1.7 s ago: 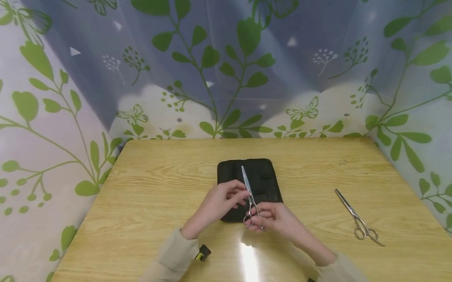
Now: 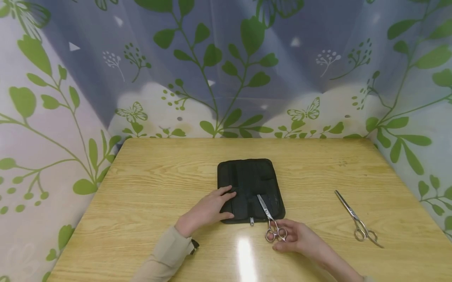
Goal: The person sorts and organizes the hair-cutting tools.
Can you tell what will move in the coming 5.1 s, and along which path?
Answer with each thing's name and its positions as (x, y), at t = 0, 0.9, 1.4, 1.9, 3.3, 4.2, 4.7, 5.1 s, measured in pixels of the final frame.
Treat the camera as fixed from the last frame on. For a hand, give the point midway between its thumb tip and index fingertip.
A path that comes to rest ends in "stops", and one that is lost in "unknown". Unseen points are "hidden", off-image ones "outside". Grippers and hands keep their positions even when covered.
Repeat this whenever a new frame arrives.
silver pointed hair-cutting scissors: (270, 219) (265, 209) (265, 211) (262, 207) (260, 201) (258, 194) stops
right hand: (271, 229) (266, 216) (272, 223) (268, 223) (267, 218) (264, 207) stops

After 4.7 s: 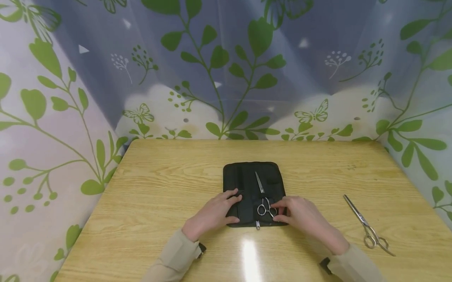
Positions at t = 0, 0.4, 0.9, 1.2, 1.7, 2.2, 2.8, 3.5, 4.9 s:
silver thinning shears: (366, 224) (366, 224) (366, 224) (366, 224) (366, 224) (366, 224) (365, 223) (365, 220) (266, 182)
right hand: (270, 209) (269, 207) (269, 206) (269, 206) (272, 200) (337, 198) (353, 214) (351, 213) (265, 179)

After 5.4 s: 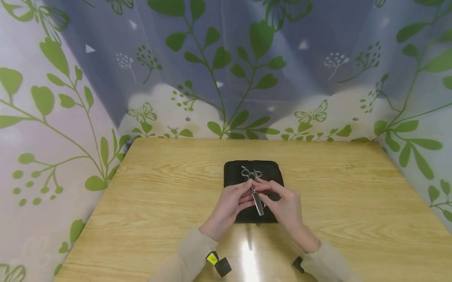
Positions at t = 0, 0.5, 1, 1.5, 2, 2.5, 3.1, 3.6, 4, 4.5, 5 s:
silver thinning shears: (254, 190) (249, 186) (263, 202) (266, 207) (281, 158) (279, 150) (273, 162) (272, 167) (272, 173) (273, 175) (273, 178)
left hand: (254, 181) (250, 178) (267, 197) (267, 201) (250, 198) (248, 204) stops
right hand: (255, 188) (258, 179) (264, 180) (264, 185) (282, 140) (280, 135) (271, 147) (268, 152) (268, 157) (269, 159) (269, 162)

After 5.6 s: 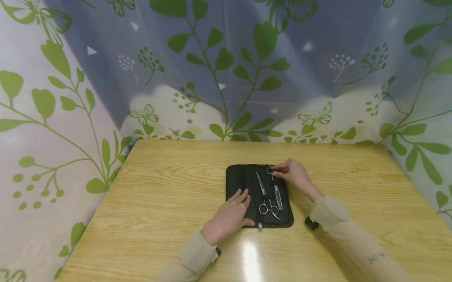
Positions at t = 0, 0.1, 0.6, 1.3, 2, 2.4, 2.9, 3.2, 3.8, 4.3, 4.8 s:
silver thinning shears: (275, 186) (276, 186) (276, 186) (277, 187) (277, 188) (277, 188) (276, 188) (276, 188) (277, 189) (279, 195) (279, 195)
right hand: (271, 169) (271, 169) (274, 170) (275, 172) (272, 174) (272, 174) (273, 174) (273, 174) (274, 175) (282, 181) (283, 184)

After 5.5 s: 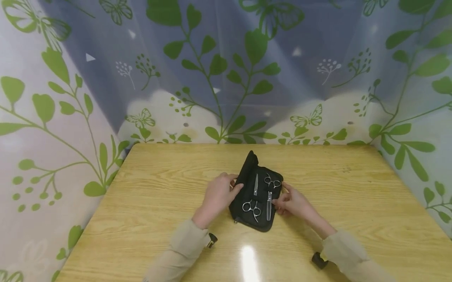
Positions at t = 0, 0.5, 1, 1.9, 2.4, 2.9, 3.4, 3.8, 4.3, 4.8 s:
left hand: (241, 179) (265, 196) (267, 212) (260, 212) (243, 198) (239, 195) (244, 196) (230, 175) (224, 176) (221, 180)
right hand: (275, 187) (280, 163) (271, 171) (278, 177) (287, 190) (286, 193) (254, 198) stops

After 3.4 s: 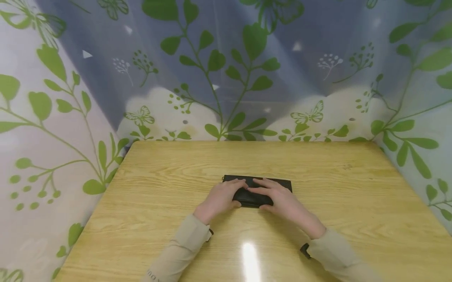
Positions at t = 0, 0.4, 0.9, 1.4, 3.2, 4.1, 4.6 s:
left hand: (244, 194) (229, 173) (224, 174) (220, 178) unknown

